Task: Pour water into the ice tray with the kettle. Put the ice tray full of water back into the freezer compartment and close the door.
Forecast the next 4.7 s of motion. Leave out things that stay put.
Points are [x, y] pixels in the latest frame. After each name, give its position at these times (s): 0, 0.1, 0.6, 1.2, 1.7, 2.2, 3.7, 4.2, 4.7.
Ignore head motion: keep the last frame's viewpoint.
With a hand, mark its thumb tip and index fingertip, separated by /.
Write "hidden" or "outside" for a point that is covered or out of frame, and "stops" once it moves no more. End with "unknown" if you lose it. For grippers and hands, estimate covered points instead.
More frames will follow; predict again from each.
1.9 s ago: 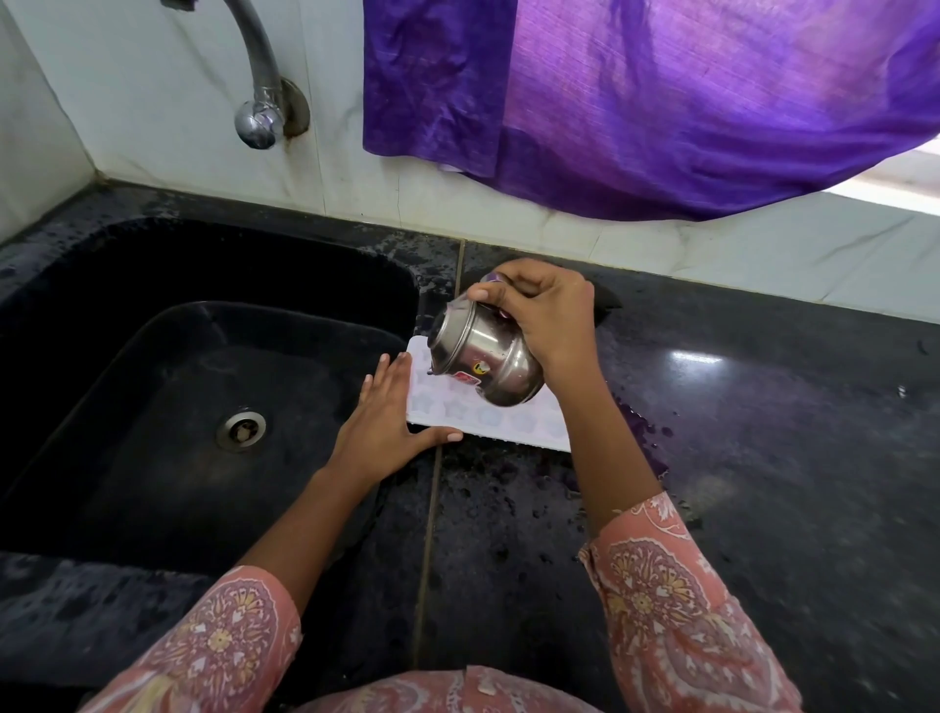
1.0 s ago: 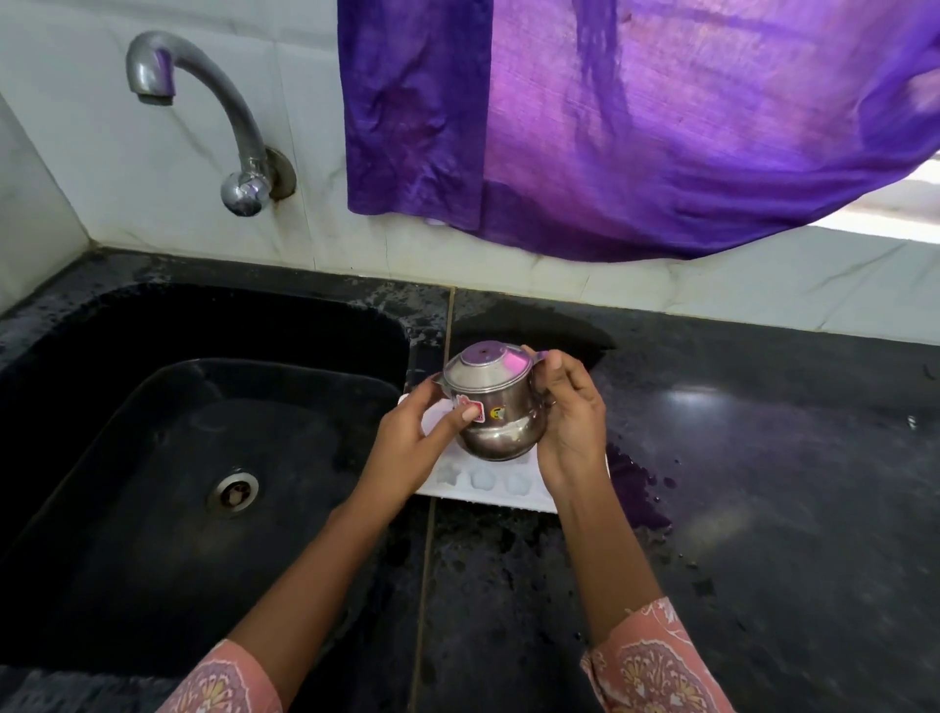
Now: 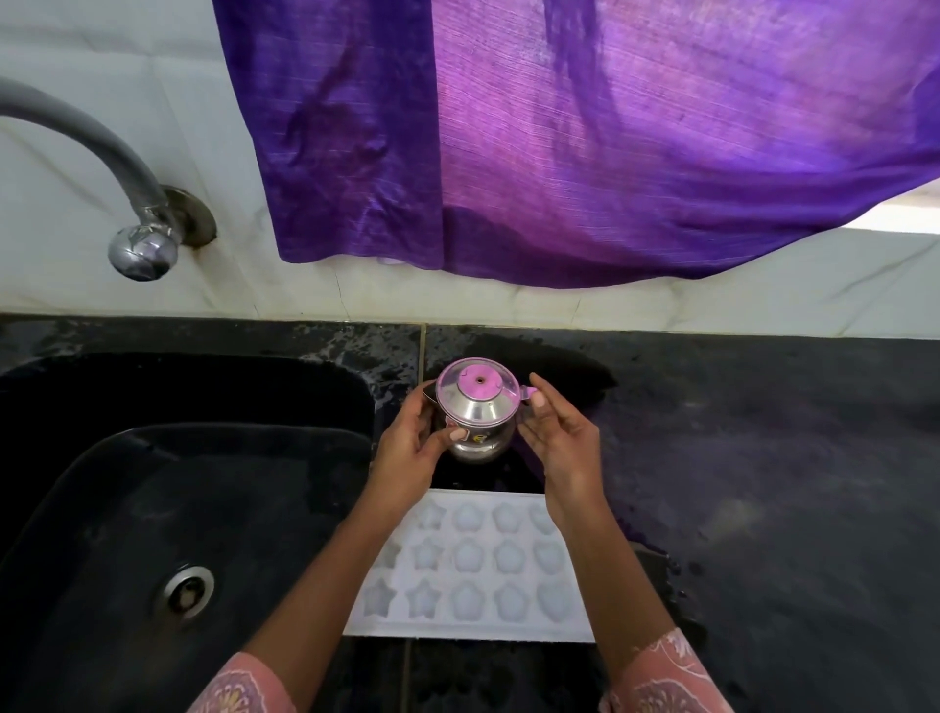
white ice tray: [470, 565] [470, 565] [470, 565] [470, 565] [483, 558] [481, 550] outside outside hidden
left hand: [458, 433]/[451, 382] [457, 435]/[451, 384] [473, 433]/[438, 379] [434, 602]/[362, 452] [438, 686]/[367, 484] [433, 661]/[372, 487] outside unknown
right hand: [530, 392]/[532, 371] [530, 394]/[530, 373] [530, 399]/[535, 379] [538, 574]/[598, 451] [548, 689]/[604, 490] [528, 660]/[599, 497] outside outside unknown

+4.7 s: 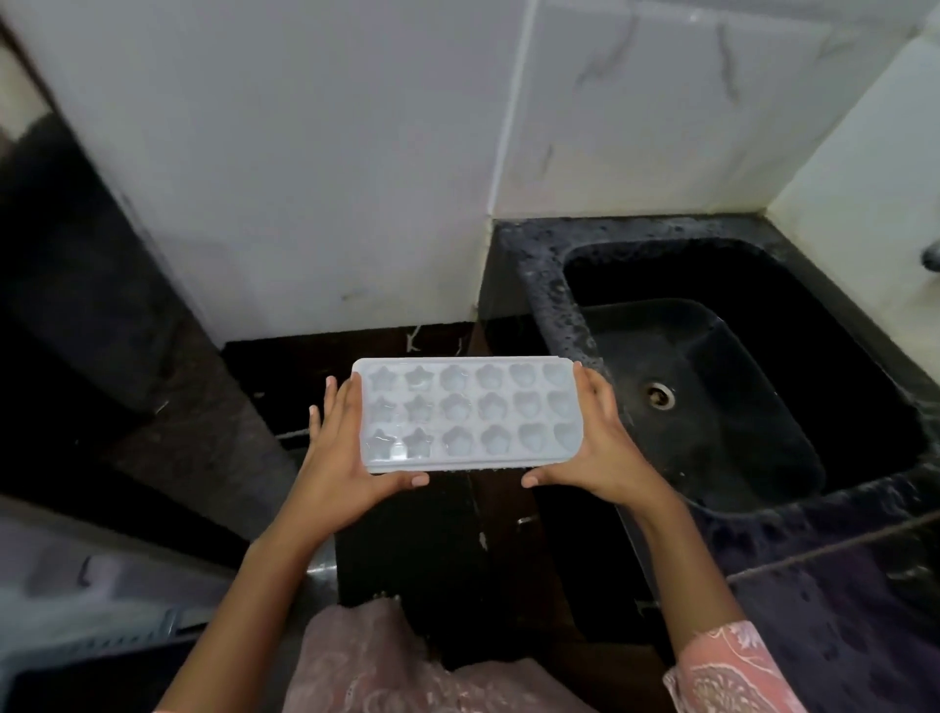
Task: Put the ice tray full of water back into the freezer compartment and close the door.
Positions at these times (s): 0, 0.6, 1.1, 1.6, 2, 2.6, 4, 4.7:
white ice tray: [470, 413] [294, 521] outside outside outside hidden hidden hidden
left hand: [435, 478]/[365, 363] [272, 637]/[119, 542] outside outside unknown
right hand: [523, 482]/[554, 358] [378, 565]/[366, 409] outside/[59, 621] outside outside outside unknown

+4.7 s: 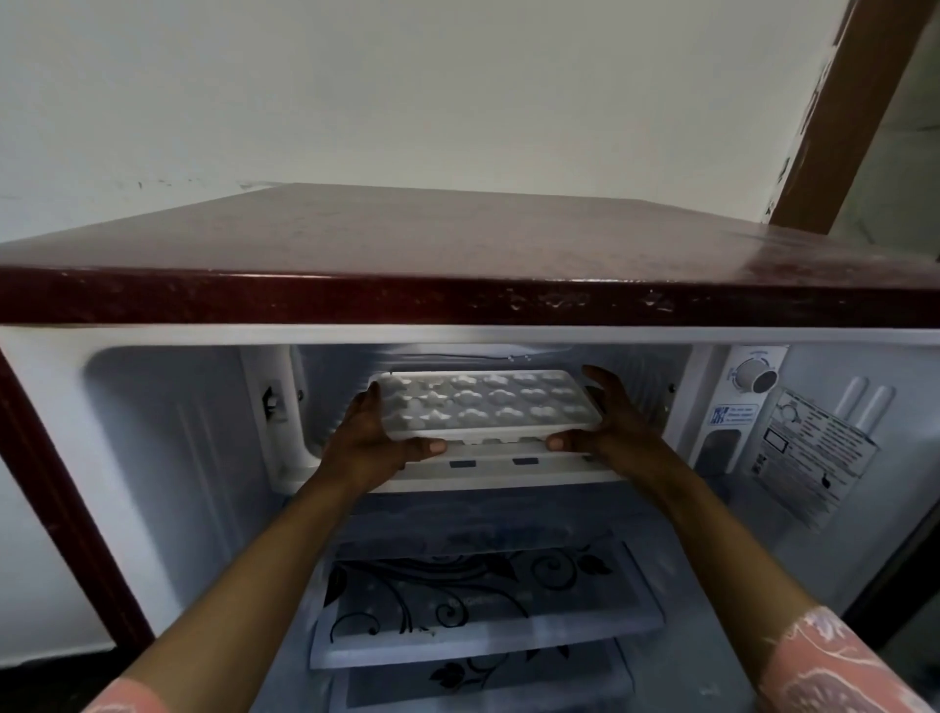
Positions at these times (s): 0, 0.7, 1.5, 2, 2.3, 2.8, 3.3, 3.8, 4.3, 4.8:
left hand: [459, 445]/[393, 383] [433, 419]/[364, 371] outside/[349, 599] unknown
right hand: [546, 441]/[576, 364] [545, 422]/[588, 371] outside/[557, 591] unknown

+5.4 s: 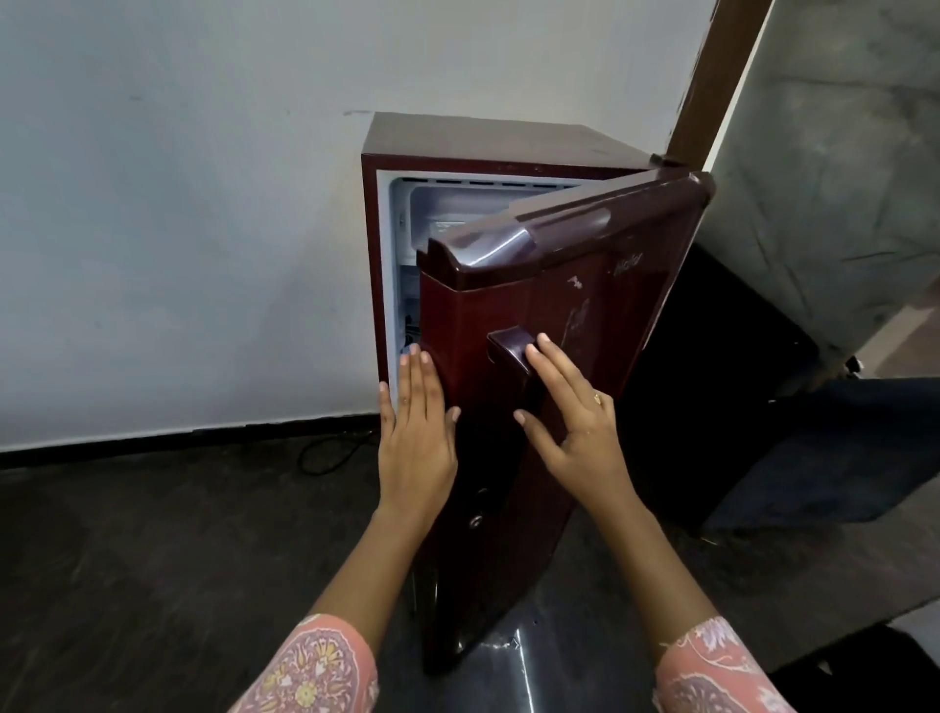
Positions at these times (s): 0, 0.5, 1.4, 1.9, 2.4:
maroon refrigerator door: [543, 404] [526, 359] [520, 315] [508, 299] [512, 299]
left hand: [449, 400]/[416, 349] [425, 363]/[368, 293] [417, 322]/[365, 255] [408, 309]/[366, 248] [406, 315]/[365, 278]
right hand: [513, 410]/[526, 341] [437, 345]/[437, 291] [404, 289]/[401, 247] [396, 275]/[394, 237] [417, 313]/[423, 275]

